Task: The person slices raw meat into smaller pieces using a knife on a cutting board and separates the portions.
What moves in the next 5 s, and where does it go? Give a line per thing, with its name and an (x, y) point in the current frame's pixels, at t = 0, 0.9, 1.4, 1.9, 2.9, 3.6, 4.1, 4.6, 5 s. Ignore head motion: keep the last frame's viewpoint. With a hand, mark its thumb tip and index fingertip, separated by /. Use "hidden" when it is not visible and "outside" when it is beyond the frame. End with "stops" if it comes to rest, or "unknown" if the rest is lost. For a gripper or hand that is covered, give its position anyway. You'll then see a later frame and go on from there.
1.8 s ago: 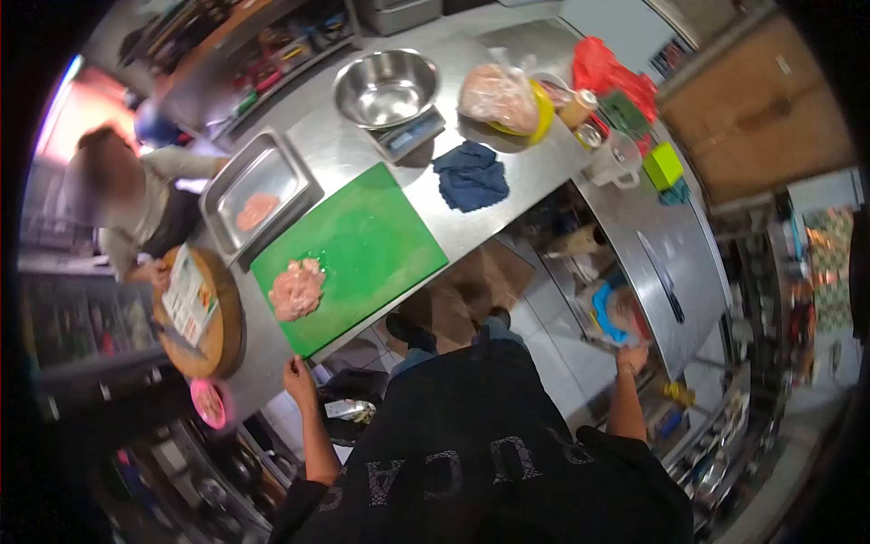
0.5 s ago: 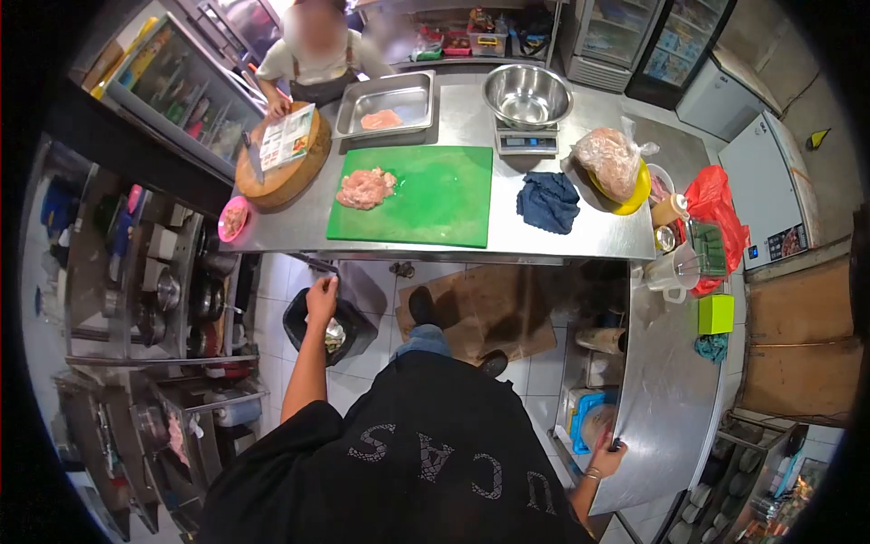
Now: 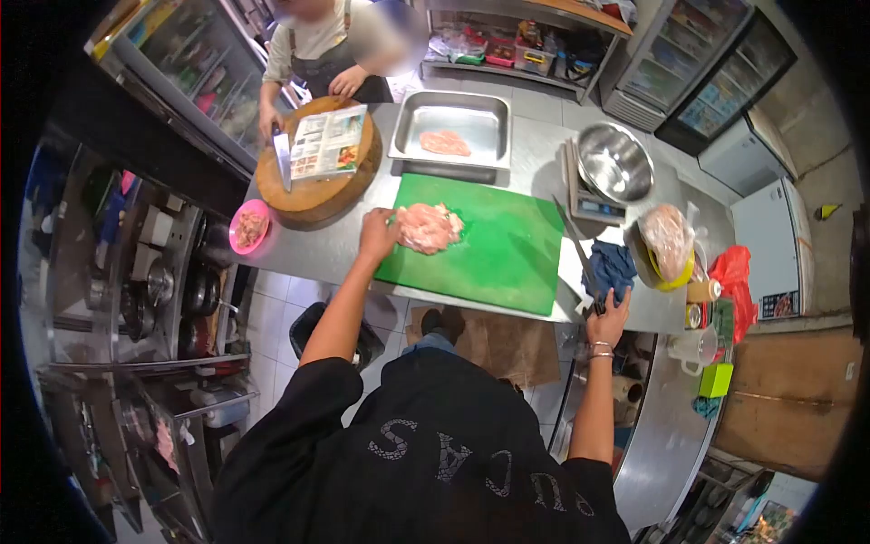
large black-handled chef's knife: (582, 256) (538, 285) (560, 271) (528, 286) (527, 276) (525, 281) (511, 264) (519, 285) (507, 271)
piece of raw pink meat: hidden hidden (452, 214) (496, 261) (505, 265) (501, 263) (496, 261) stops
left hand: (397, 220)/(394, 214) (409, 222)/(405, 214) (448, 209)/(444, 198) (494, 257)/(489, 241) (508, 268)/(505, 259) (497, 268)/(495, 259) (492, 272)/(491, 263) (484, 266)/(483, 258) (477, 272)/(475, 262)
right hand: (600, 315)/(611, 288) (563, 326)/(572, 331) (576, 310)/(573, 321) (547, 315)/(553, 332) (563, 300)/(566, 297) (558, 306)/(563, 304) (544, 298)/(549, 295) (551, 311)/(555, 309) (537, 304)/(542, 302)

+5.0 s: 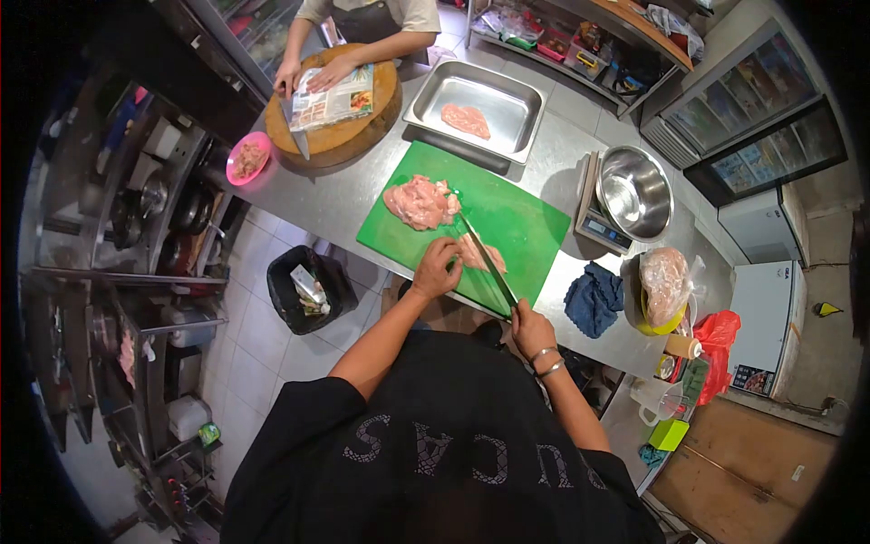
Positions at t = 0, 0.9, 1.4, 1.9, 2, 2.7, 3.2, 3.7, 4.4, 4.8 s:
large black-handled chef's knife: (492, 268) (519, 271) (482, 279) (546, 287) (530, 286) (518, 292) (519, 265) (501, 264) (492, 255) (488, 275)
piece of raw pink meat: (478, 254) (480, 255) (467, 269) (492, 249) (487, 251) (497, 252) (493, 253) (497, 252) (495, 253) (491, 255)
left hand: (461, 262)/(461, 252) (464, 266)/(455, 241) (473, 256)/(458, 233) (486, 265)/(509, 250) (486, 262)/(497, 235) (501, 261)/(514, 253) (492, 261)/(499, 254) (494, 261)/(510, 251) (484, 264)/(490, 258) (473, 261)/(477, 253)
right hand: (512, 312)/(519, 311) (536, 316)/(542, 318) (498, 320)/(505, 322) (541, 332)/(545, 339) (536, 328)/(533, 340) (523, 335)/(526, 335) (518, 314)/(523, 317) (504, 312)/(509, 313) (492, 301)/(497, 304) (494, 321)/(500, 324)

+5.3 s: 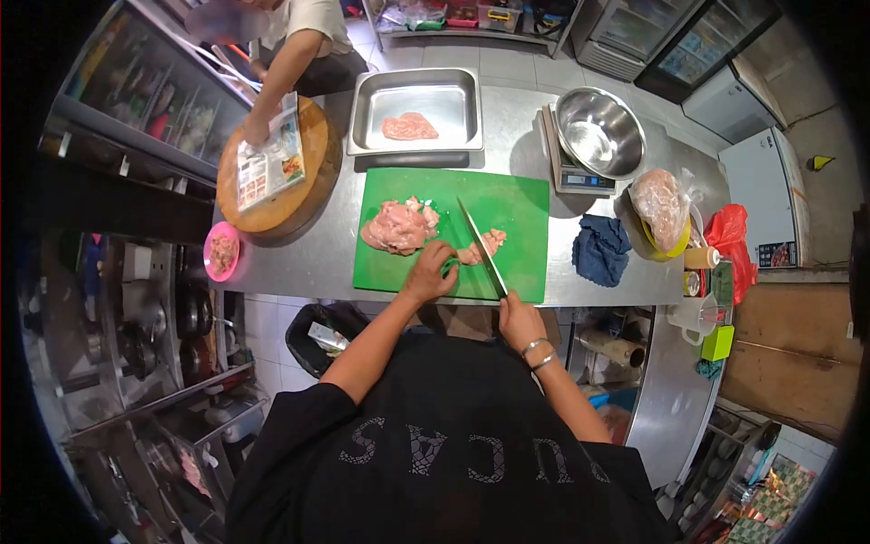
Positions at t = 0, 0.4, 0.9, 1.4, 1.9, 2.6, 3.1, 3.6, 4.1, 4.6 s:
large black-handled chef's knife: (485, 254) (468, 252) (513, 254) (567, 239) (599, 262) (524, 268) (528, 272) (520, 270) (515, 264) (497, 253)
piece of raw pink meat: (478, 249) (483, 248) (484, 246) (532, 190) (596, 136) stops
piece of raw pink meat: hidden hidden hidden hidden hidden hidden (401, 206) (493, 255) (501, 261) (498, 261)
left hand: (454, 266)/(454, 257) (462, 269)/(464, 260) (482, 265)/(476, 227) (561, 207)/(553, 175) (519, 163)/(505, 140) (408, 220)/(388, 222) (403, 200)/(393, 188) (486, 249)/(483, 238) (496, 265)/(496, 258) (494, 266)/(494, 256)
right hand: (502, 302)/(509, 303) (483, 299)/(489, 299) (533, 295)/(537, 298) (568, 279)/(571, 288) (601, 312)/(603, 322) (549, 310)/(556, 314) (553, 312)/(561, 317) (540, 301)/(548, 311) (543, 298)/(550, 301) (525, 291)/(531, 289)

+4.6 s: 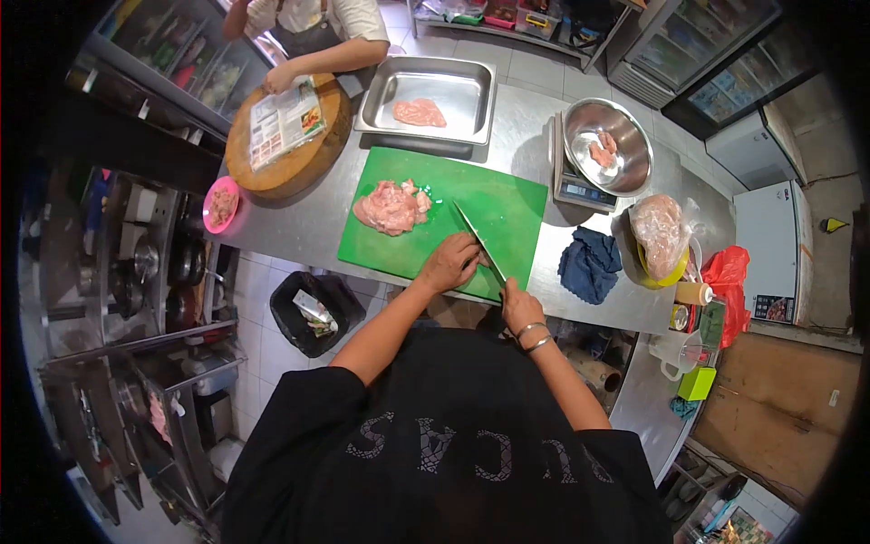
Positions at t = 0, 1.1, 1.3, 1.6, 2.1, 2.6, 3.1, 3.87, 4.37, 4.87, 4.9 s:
large black-handled chef's knife: (483, 249) (523, 269) (525, 280) (516, 275) (511, 273) (503, 263) (492, 245) (480, 269) (514, 251) (530, 260) (540, 258)
piece of raw pink meat: (480, 256) (485, 235) (480, 240) (476, 240) (480, 237) (478, 239) (476, 239) (477, 239) (475, 239) (504, 202) (515, 191)
left hand: (476, 260)/(477, 249) (495, 256)/(490, 241) (475, 256)/(481, 238) (472, 255)/(477, 238) (482, 247)/(485, 241) (470, 254)/(472, 245) (468, 258)/(469, 249) (456, 260)/(458, 251) (469, 257)/(471, 228) (518, 219)/(520, 195) (529, 209)/(530, 185)
right hand: (504, 292)/(511, 290) (535, 309)/(543, 314) (535, 316)/(537, 327) (531, 311)/(539, 318) (533, 305)/(540, 307) (525, 305)/(534, 307) (507, 290)/(516, 291) (500, 305)/(510, 304) (524, 297)/(527, 298) (524, 306)/(525, 309) (532, 306)/(531, 310)

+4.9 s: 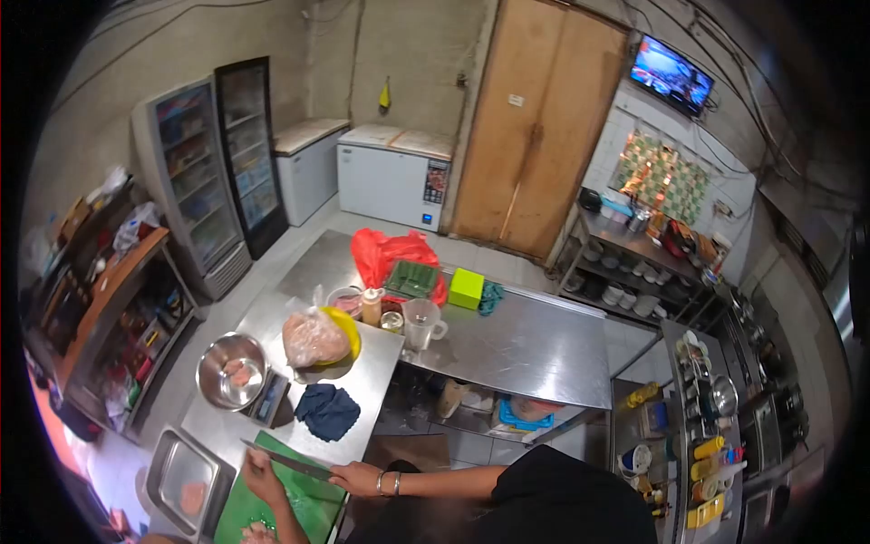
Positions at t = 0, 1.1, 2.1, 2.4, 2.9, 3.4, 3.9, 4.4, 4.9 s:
large black-handled chef's knife: (295, 465) (322, 487) (312, 482) (315, 481) (316, 480) (307, 475) (315, 489) (317, 479) (312, 470)
piece of raw pink meat: (258, 457) (251, 386) stops
piece of raw pink meat: hidden hidden hidden hidden outside (260, 531) (300, 504) (302, 500) (300, 497)
left hand: (264, 458)/(247, 450) (262, 531)/(269, 529) outside outside outside (257, 528)/(254, 528) (295, 504)/(286, 502) (302, 504)/(296, 510) (290, 496)/(290, 494)
right hand: (332, 480)/(340, 478) (359, 494)/(363, 490) (351, 485)/(357, 478) (349, 480)/(355, 473) (352, 478)/(357, 470) (341, 476)/(349, 470) (340, 486)/(353, 480) (341, 480)/(356, 472) (340, 475)/(355, 475)

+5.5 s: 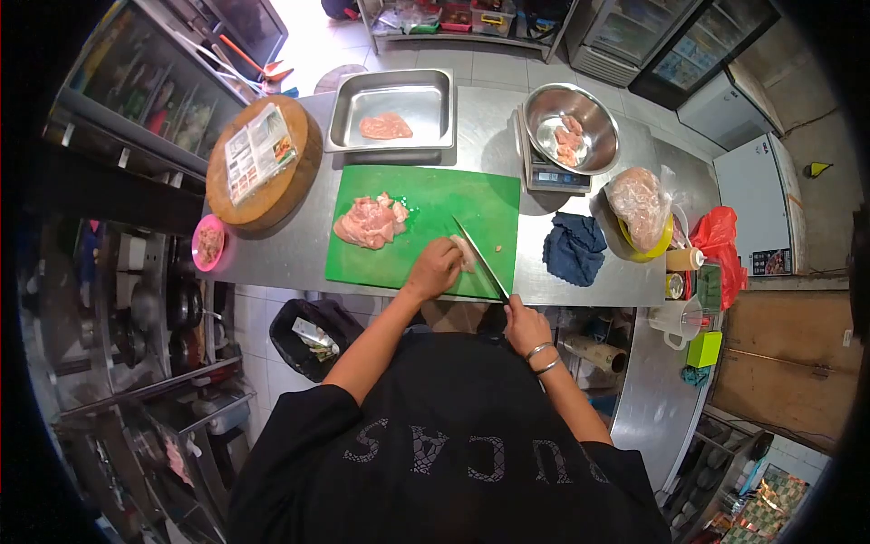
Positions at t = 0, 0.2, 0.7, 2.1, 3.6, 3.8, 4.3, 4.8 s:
large black-handled chef's knife: (485, 265) (485, 271) (472, 248) (512, 257) (489, 262) (478, 235) (481, 257) (476, 233)
piece of raw pink meat: (462, 253) (463, 254) (459, 253) (460, 252) (472, 231) (472, 234) (465, 231) (459, 233)
left hand: (459, 265)/(460, 257) (462, 261)/(465, 250) (457, 264)/(460, 253) (456, 261)/(447, 240) (469, 241)/(472, 236) (467, 244)/(469, 238) (460, 240)/(476, 229) (448, 243)/(448, 235)
right hand: (507, 308)/(513, 306) (508, 313)/(514, 310) (492, 293)/(499, 289) (527, 301)/(532, 299) (503, 298)/(511, 296) (489, 279)/(496, 276) (499, 299)/(506, 297) (492, 278)/(500, 276)

